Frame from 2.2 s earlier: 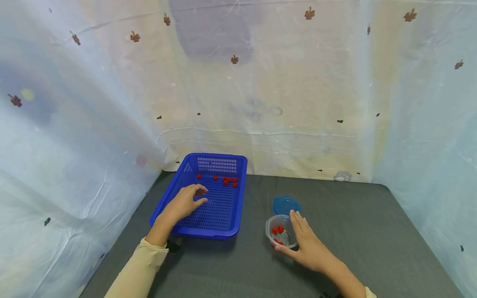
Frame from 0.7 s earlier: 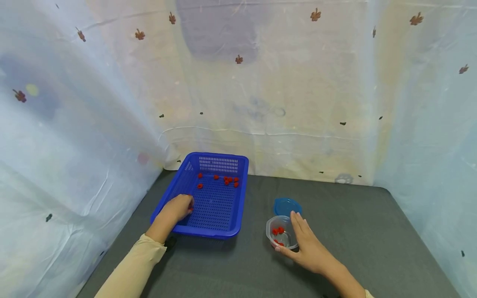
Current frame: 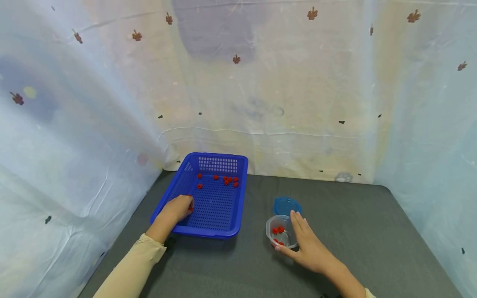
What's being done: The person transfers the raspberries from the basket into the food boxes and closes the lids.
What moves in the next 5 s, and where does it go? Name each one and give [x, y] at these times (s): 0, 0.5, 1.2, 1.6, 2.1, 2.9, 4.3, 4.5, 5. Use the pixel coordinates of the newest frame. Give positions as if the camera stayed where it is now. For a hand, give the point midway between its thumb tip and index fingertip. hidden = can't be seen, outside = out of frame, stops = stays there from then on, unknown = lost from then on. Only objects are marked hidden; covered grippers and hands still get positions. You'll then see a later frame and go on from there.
red raspberry: [192, 209] [194, 205] [206, 198] [213, 197] [223, 199] [247, 205] [275, 235] stops
left hand: [187, 212] [190, 208] [202, 200] [209, 200] [220, 202] [246, 208] [273, 221] [268, 216] [246, 204]

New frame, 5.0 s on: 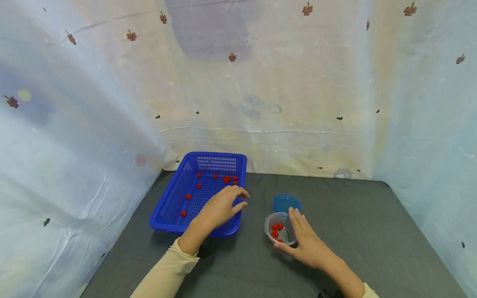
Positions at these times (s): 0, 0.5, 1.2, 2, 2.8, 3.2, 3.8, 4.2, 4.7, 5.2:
red raspberry: [183, 214] [183, 214] [183, 214] [183, 214] hidden hidden [187, 216] [190, 214] [200, 203] [212, 196]
left hand: [244, 203] [223, 198] [196, 198] [186, 202] [184, 208] [185, 211] [182, 215] [186, 215] [197, 206] [209, 199]

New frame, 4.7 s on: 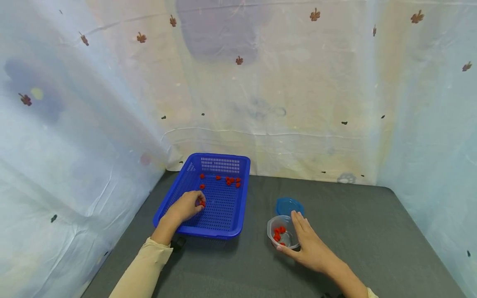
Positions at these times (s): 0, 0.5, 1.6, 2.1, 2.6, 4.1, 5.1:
red raspberry: [203, 204] [216, 197] [235, 199] [246, 203] [260, 210] [289, 234] [289, 234]
left hand: [201, 206] [212, 200] [233, 201] [244, 205] [259, 213] [260, 210] [216, 186]

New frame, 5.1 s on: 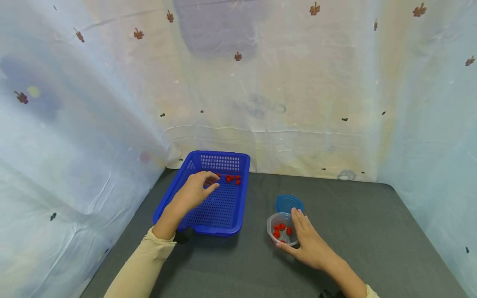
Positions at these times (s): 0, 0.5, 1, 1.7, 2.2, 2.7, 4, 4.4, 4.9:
red raspberry: [191, 195] [191, 195] [191, 195] [191, 195] [191, 195] [191, 196] [192, 199] [193, 199] [201, 197]
left hand: [215, 184] [203, 178] [199, 176] [194, 186] [190, 192] [189, 195] [188, 199] [190, 198] [197, 197]

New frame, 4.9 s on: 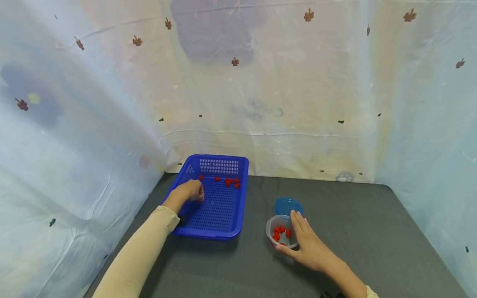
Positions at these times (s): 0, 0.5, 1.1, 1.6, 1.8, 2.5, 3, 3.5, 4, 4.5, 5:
red raspberry: [200, 200] [211, 192] [231, 186] [244, 190] [250, 195] [268, 213] [276, 221] [289, 239] stops
left hand: [197, 200] [208, 192] [228, 189] [242, 193] [248, 197] [267, 214] [275, 222] [276, 220] [267, 200] [244, 178] [225, 171]

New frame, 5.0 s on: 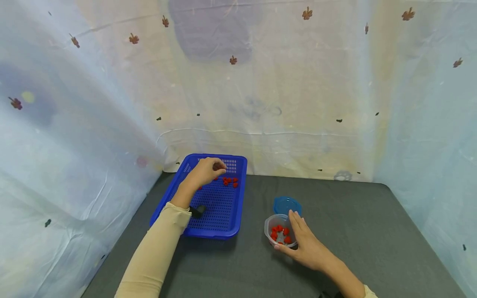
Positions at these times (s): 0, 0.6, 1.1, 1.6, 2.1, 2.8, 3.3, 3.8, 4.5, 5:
red raspberry: [200, 188] [200, 188] [200, 188] [200, 188] [199, 187] [200, 187] [202, 186] [210, 181] [222, 175] [228, 173]
left hand: [223, 171] [205, 174] [198, 178] [196, 185] [196, 188] [197, 188] [199, 187] [207, 183] [218, 177] [224, 176]

